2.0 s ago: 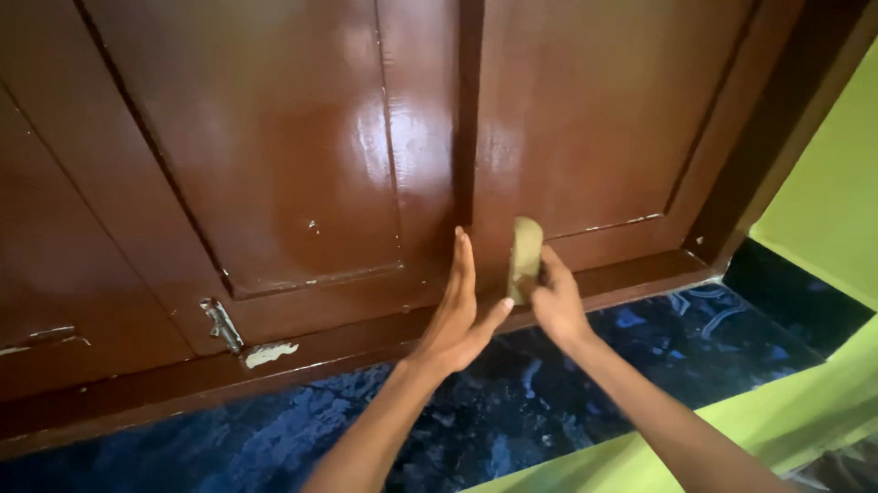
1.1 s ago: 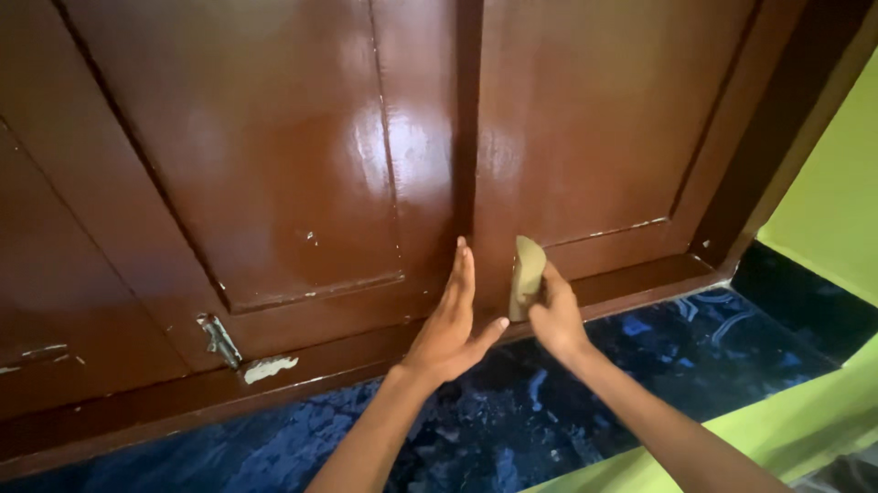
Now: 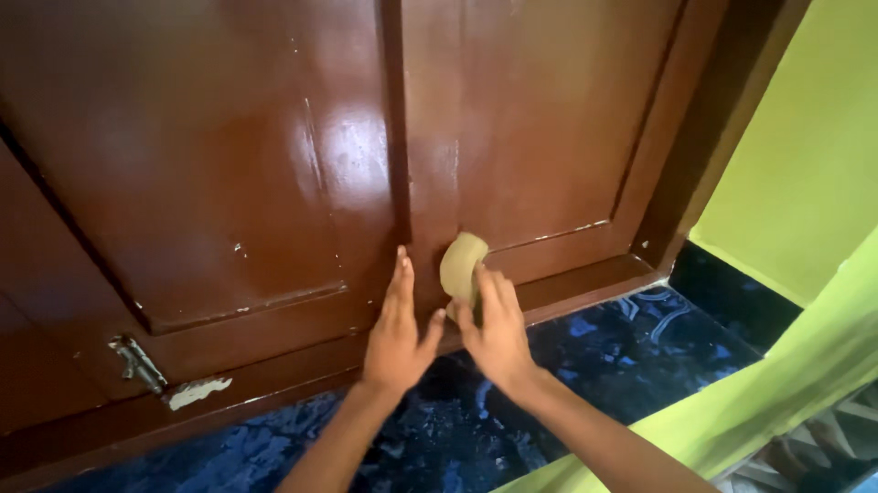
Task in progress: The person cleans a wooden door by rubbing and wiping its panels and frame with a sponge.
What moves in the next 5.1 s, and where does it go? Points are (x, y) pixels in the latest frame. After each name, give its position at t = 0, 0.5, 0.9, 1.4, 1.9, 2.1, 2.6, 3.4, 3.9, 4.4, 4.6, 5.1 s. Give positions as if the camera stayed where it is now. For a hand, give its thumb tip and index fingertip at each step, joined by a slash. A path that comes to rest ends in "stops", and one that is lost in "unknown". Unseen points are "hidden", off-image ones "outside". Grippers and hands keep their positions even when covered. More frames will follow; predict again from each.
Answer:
tan oval sponge: (462, 268) (472, 305) (474, 310) (587, 276) (593, 277) (592, 281) (554, 290) (539, 299) (540, 294) (553, 287) stops
left hand: (441, 313)/(408, 255) (467, 300)/(397, 260) (462, 314)/(426, 261) (542, 355)/(519, 291) (532, 351)/(501, 298) stops
right hand: (460, 300)/(477, 261) (494, 349)/(483, 308) (500, 352)/(476, 312) (593, 304)/(591, 269) (587, 312)/(599, 263) (580, 309)/(603, 265) (560, 322)/(561, 277) (541, 335)/(530, 290) (547, 325)/(540, 281) (553, 317)/(552, 275) stops

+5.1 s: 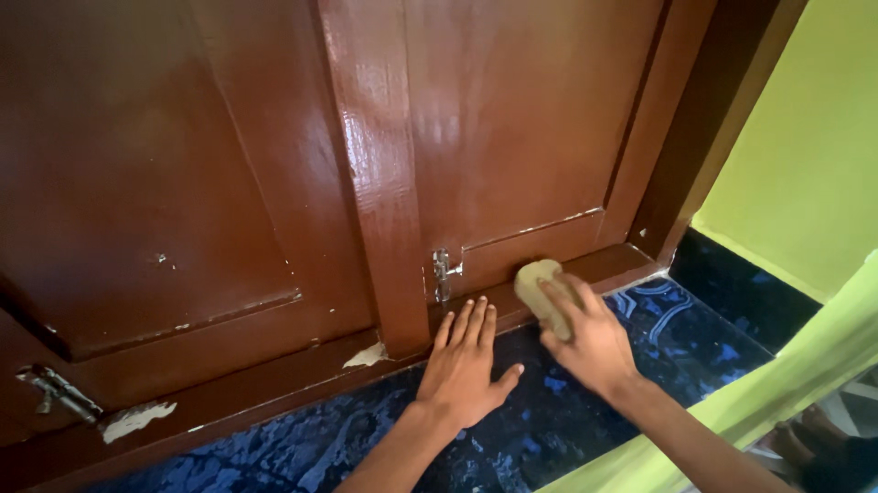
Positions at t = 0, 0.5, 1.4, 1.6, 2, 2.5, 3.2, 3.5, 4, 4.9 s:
tan oval sponge: (545, 294) (534, 300) (646, 267) (595, 279) (513, 306) (592, 248) (620, 268) (584, 291) (626, 280) (612, 271)
left hand: (519, 367)/(486, 305) (518, 366)/(485, 304) (517, 365)/(489, 300) (517, 368)/(487, 300) (512, 369)/(476, 304) (507, 368)/(474, 304) (529, 341)/(512, 294) (555, 333)/(541, 278) (545, 311)/(538, 277) (531, 314)/(544, 276)
right hand: (547, 332)/(542, 280) (542, 336)/(534, 286) (645, 309)/(650, 262) (601, 314)/(601, 267) (529, 348)/(503, 303) (604, 286)/(593, 243) (623, 289)/(641, 255) (589, 328)/(587, 277) (618, 317)/(632, 261) (610, 309)/(621, 268)

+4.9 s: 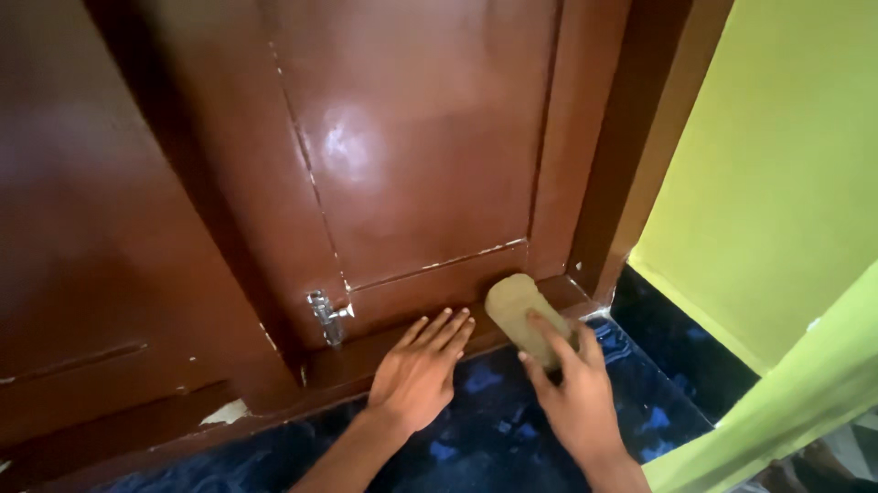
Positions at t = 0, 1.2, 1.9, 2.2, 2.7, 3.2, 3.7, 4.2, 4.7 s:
tan oval sponge: (527, 318) (528, 319) (522, 324) (514, 324) (559, 306) (516, 324) (527, 316) (527, 317) (315, 59)
left hand: (451, 359)/(466, 318) (453, 357)/(473, 318) (454, 358)/(475, 319) (453, 357)/(472, 318) (451, 355)/(470, 315) (453, 353)/(468, 318) (443, 362)/(466, 319) (381, 297)/(382, 278) (190, 185)/(197, 104)
right hand: (524, 358)/(535, 315) (524, 362)/(543, 316) (530, 358)/(548, 324) (526, 364)/(540, 319) (548, 343)/(564, 303) (530, 361)/(539, 317) (520, 362)/(542, 315) (512, 357)/(539, 320) (316, 111)/(365, 21)

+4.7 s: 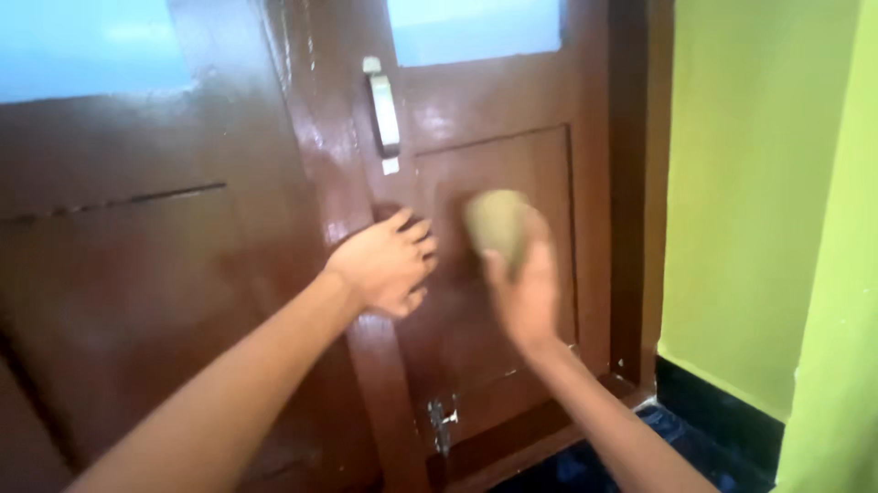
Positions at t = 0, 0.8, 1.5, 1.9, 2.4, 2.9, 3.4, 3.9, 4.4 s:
tan oval sponge: (499, 230) (534, 215) (506, 208) (507, 162) (461, 292) (524, 228) (550, 322) (555, 172) (566, 224)
left hand: (417, 298)/(418, 256) (415, 302)/(410, 262) (425, 301)/(412, 272) (428, 298)/(416, 273) (419, 300)/(434, 263) (426, 304)/(427, 265) (420, 300)/(423, 264) (427, 298)/(424, 270) (429, 294)/(424, 275)
right hand: (495, 254)/(528, 214) (534, 245)/(550, 210) (513, 224)/(517, 218) (488, 174)/(503, 162) (486, 330)/(457, 293) (559, 240)/(534, 233) (537, 350)/(550, 332) (534, 190)/(553, 172) (546, 243)/(562, 232)

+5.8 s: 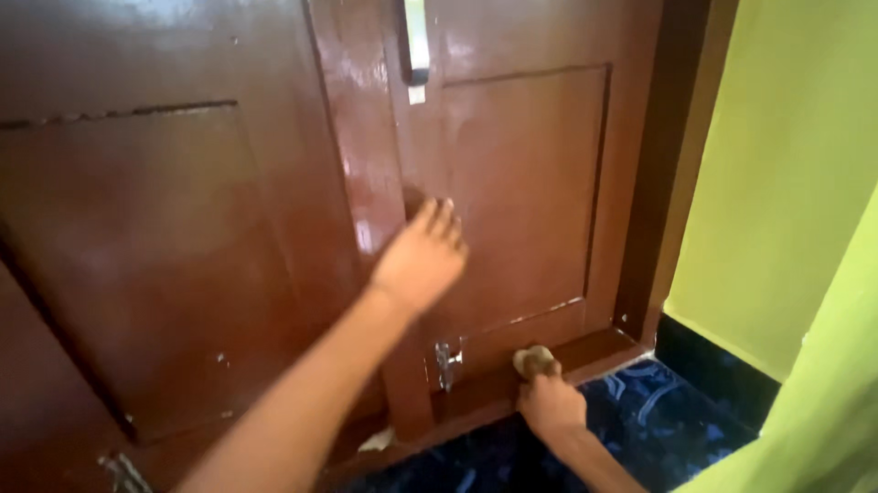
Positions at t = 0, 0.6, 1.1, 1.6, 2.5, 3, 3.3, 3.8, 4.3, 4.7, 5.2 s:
tan oval sponge: (535, 364) (571, 349) outside (327, 457) (349, 430) (318, 481) (317, 460) (334, 435) (323, 467) (336, 436) (314, 452)
left hand: (451, 281)/(454, 237) (458, 476)/(452, 427) outside/(288, 482) outside/(253, 485) outside/(244, 478) outside/(248, 476) outside/(252, 475) outside/(257, 473) outside/(255, 468) outside/(259, 467) outside/(231, 486)
right hand: (526, 384)/(536, 363) (571, 378)/(582, 363) outside (350, 484)/(330, 452) (382, 451)/(348, 428) (358, 486)/(322, 469) (347, 478)/(318, 454) (371, 450)/(332, 431) (373, 470)/(319, 454) (381, 460)/(329, 438) (338, 474)/(313, 445)

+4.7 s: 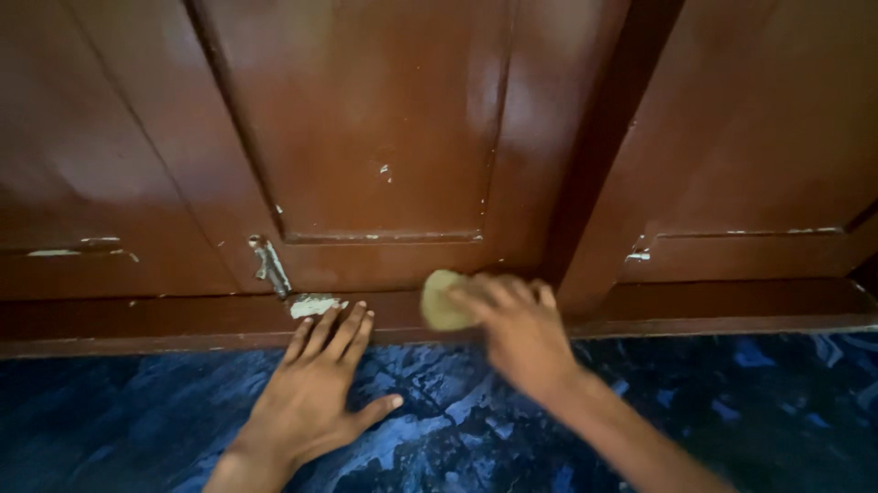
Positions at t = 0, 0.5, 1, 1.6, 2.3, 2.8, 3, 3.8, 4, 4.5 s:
tan oval sponge: (451, 301) (428, 311) (365, 316) (285, 323) (223, 336) (213, 329) (273, 340) (16, 327) (191, 324) (32, 333)
left hand: (400, 400)/(369, 307) (340, 389)/(341, 317) (200, 397)/(176, 321) (192, 395)/(173, 320) (165, 386)/(95, 327) (109, 387)/(5, 339) (3, 339)/outside outside outside outside
right hand: (495, 340)/(445, 301) (451, 342)/(428, 304) (389, 343)/(369, 311) (330, 348)/(291, 321) (274, 360)/(234, 337) (262, 353)/(226, 323) (310, 368)/(275, 333) (55, 343)/(35, 329) (220, 345)/(185, 312) (66, 347)/(30, 330)

